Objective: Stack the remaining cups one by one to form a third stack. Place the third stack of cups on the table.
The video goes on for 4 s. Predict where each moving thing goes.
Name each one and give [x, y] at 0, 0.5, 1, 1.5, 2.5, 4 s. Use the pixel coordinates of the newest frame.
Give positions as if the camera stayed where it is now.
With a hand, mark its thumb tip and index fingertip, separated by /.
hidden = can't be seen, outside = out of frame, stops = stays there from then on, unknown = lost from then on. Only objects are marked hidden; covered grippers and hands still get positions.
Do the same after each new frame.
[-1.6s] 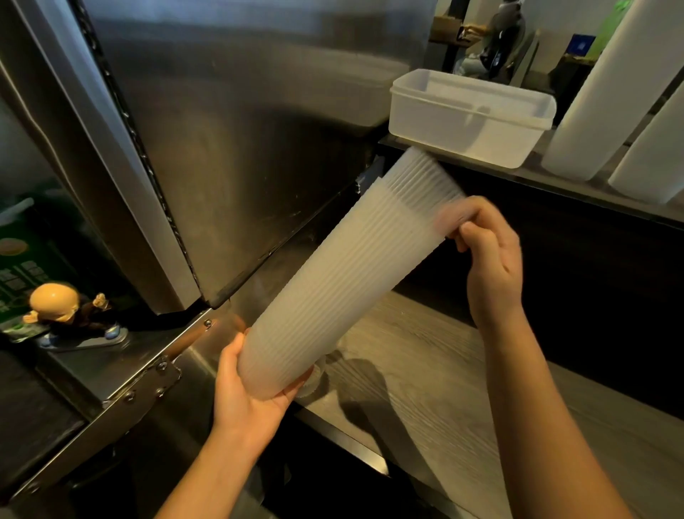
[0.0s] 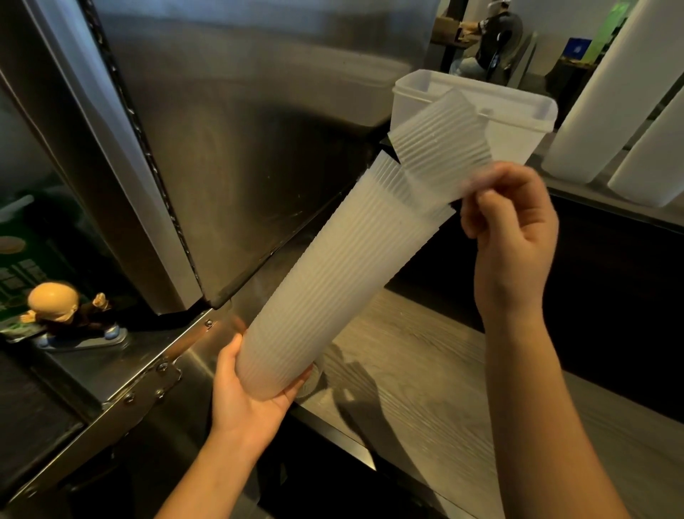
tall stack of ribbed plastic cups: [336, 278] [332, 276] [337, 279] [341, 281] [470, 217] outside
clear ribbed plastic cup: [309, 376] [309, 376] [310, 376] [519, 179] hidden hidden
right hand: [476, 191]/[471, 180] [461, 240]/[460, 206] [313, 386]/[307, 375] [526, 224]/[521, 216] [422, 312]/[429, 249] outside

